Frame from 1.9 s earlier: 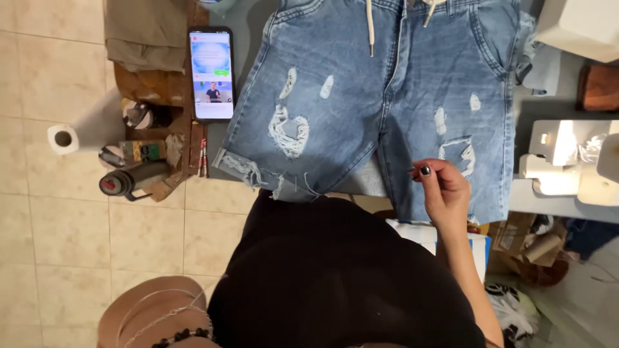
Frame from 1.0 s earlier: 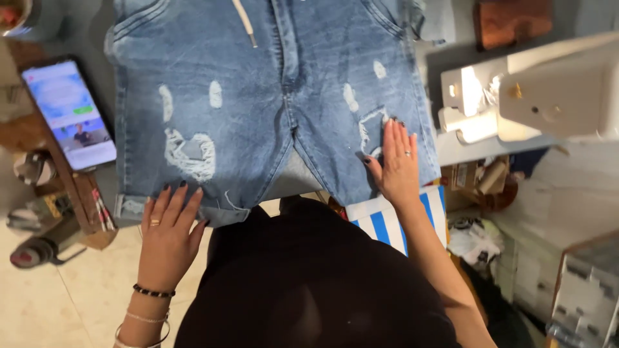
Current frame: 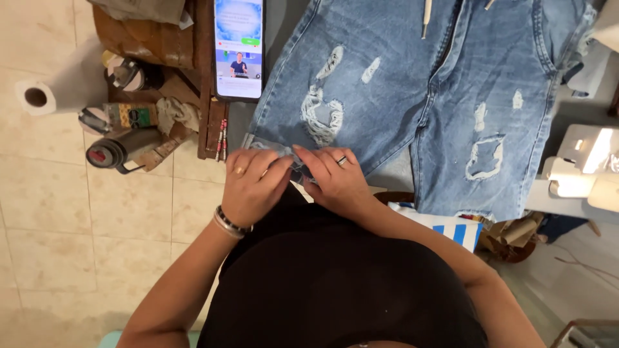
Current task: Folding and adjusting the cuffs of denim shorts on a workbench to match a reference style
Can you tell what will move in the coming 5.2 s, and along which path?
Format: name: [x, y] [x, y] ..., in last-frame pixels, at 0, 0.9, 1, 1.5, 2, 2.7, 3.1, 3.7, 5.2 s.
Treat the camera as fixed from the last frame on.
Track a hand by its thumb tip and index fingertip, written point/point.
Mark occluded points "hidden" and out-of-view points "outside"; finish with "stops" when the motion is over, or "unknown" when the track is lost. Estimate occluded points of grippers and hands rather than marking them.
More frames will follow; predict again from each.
left hand: [289, 170]/[287, 163] [291, 158]/[289, 162] [285, 157]/[285, 165] [247, 149]/[253, 155] [272, 166]/[271, 166] [277, 184]/[282, 183] [280, 182]/[283, 183] [269, 179]/[272, 181] [244, 146]/[247, 154]
right hand: [301, 175]/[296, 149] [341, 166]/[337, 155] [338, 162]/[337, 152] [328, 163]/[331, 157] [335, 171]/[331, 161] [468, 116]/[470, 113] [497, 113]/[498, 112] [576, 87]/[573, 89] [335, 183]/[331, 170]

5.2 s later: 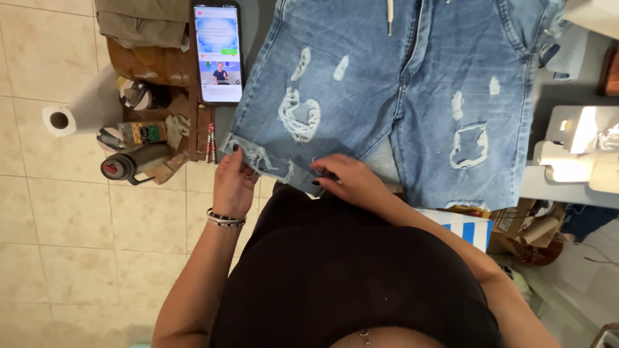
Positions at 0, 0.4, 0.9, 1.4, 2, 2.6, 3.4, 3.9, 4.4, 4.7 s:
ripped blue denim shorts: [401, 85] [406, 96] [415, 99] [401, 98] [406, 98] [407, 93] [414, 120] [416, 123] [423, 125] [409, 119]
left hand: [238, 151]/[241, 158] [234, 151]/[237, 161] [346, 206]/[341, 200] [447, 209]/[438, 210] [454, 223]/[454, 221] [460, 232]/[458, 227] [469, 215]/[481, 208] [483, 211]/[474, 205] [455, 232]/[454, 230] [427, 243]/[428, 234]
right hand: [319, 178]/[315, 167] [311, 184]/[308, 170] [476, 224]/[479, 218] [490, 207]/[493, 208] [473, 189]/[480, 197] [490, 189]/[483, 195] [524, 224]/[545, 217] [549, 222]/[548, 211] [540, 227]/[543, 221] [513, 229]/[516, 224]

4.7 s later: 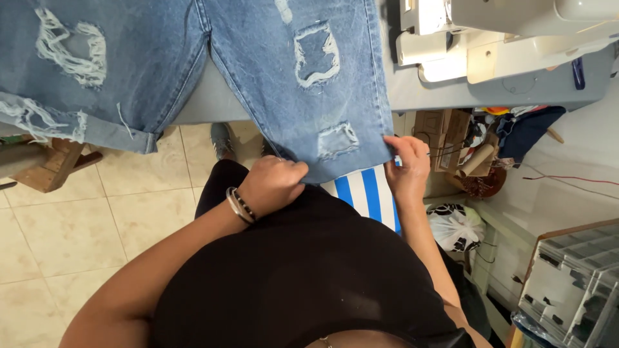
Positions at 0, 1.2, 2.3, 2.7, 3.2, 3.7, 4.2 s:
left hand: [299, 186]/[298, 176] [292, 171]/[287, 167] [294, 159]/[293, 148] [287, 148]/[296, 144] [305, 170]/[293, 142] [294, 152]/[291, 142] [297, 163]/[294, 157]
right hand: [391, 149]/[386, 141] [395, 146]/[396, 141] [402, 126]/[392, 123] [397, 107]/[377, 106] [368, 149]/[386, 118] [387, 130]/[392, 118] [389, 134]/[395, 137]

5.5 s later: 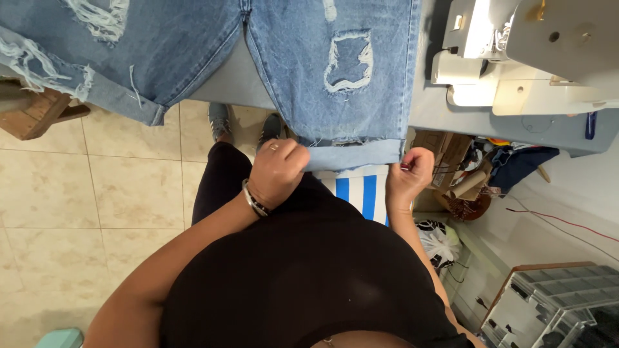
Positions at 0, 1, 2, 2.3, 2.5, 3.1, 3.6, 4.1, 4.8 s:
ripped blue denim shorts: [246, 17] [246, 16] [248, 15] [253, 18] [248, 24] [245, 17] [247, 13] outside [242, 11]
left hand: [299, 151]/[299, 163] [303, 169]/[298, 160] [304, 171]/[306, 175] [312, 174]/[307, 176] [307, 176]/[303, 173] [308, 173]/[306, 169] [308, 175]/[301, 166] [303, 172]/[306, 161] [286, 129]/[293, 139]
right hand: [404, 155]/[408, 159] [402, 143]/[414, 142] [407, 157]/[418, 145] [406, 161]/[410, 159] [415, 159]/[418, 155] [406, 159]/[409, 156] [405, 165]/[415, 155] [408, 159]/[411, 153] [413, 121]/[396, 128]

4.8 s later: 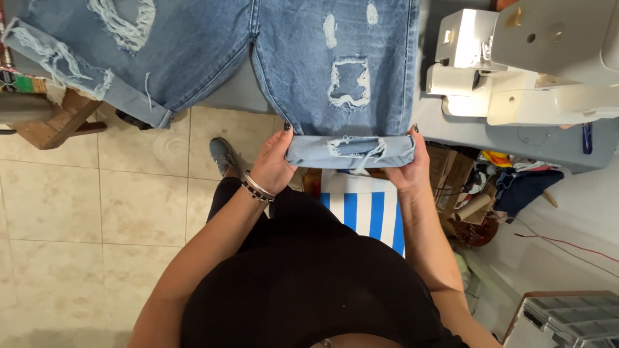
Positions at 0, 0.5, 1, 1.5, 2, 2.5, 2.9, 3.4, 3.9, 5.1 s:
ripped blue denim shorts: [255, 21] [257, 27] [255, 28] [256, 28] [258, 27] [258, 24] [253, 10] outside outside outside
left hand: [291, 132]/[297, 141] [292, 125]/[296, 143] [307, 154]/[300, 134] [299, 143]/[298, 145] [294, 154]/[280, 136] [303, 155]/[291, 138] [361, 146]/[362, 112] [281, 126]/[289, 103] [12, 43]/outside [1, 54]/[18, 56]
right hand: [412, 125]/[396, 131] [405, 127]/[394, 133] [390, 148]/[395, 127] [400, 149]/[404, 140] [398, 164]/[406, 145] [391, 146]/[396, 140] [388, 123]/[390, 115] outside outside unknown

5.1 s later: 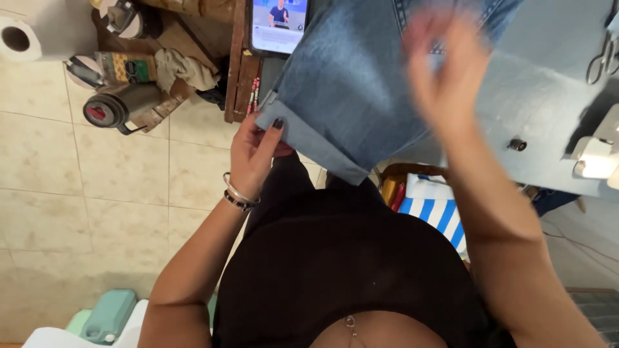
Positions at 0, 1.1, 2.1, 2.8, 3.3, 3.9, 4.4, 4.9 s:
ripped blue denim shorts: [368, 68] [379, 83] [404, 88] [459, 15] [451, 15] [412, 77] [396, 98] [393, 99]
left hand: [277, 124]/[275, 119] [264, 97]/[259, 93] [304, 140]/[318, 134] [342, 52]/[351, 23] [359, 115]/outside [320, 158]/[329, 158] [291, 139]/[306, 130] [298, 156]/[311, 127]

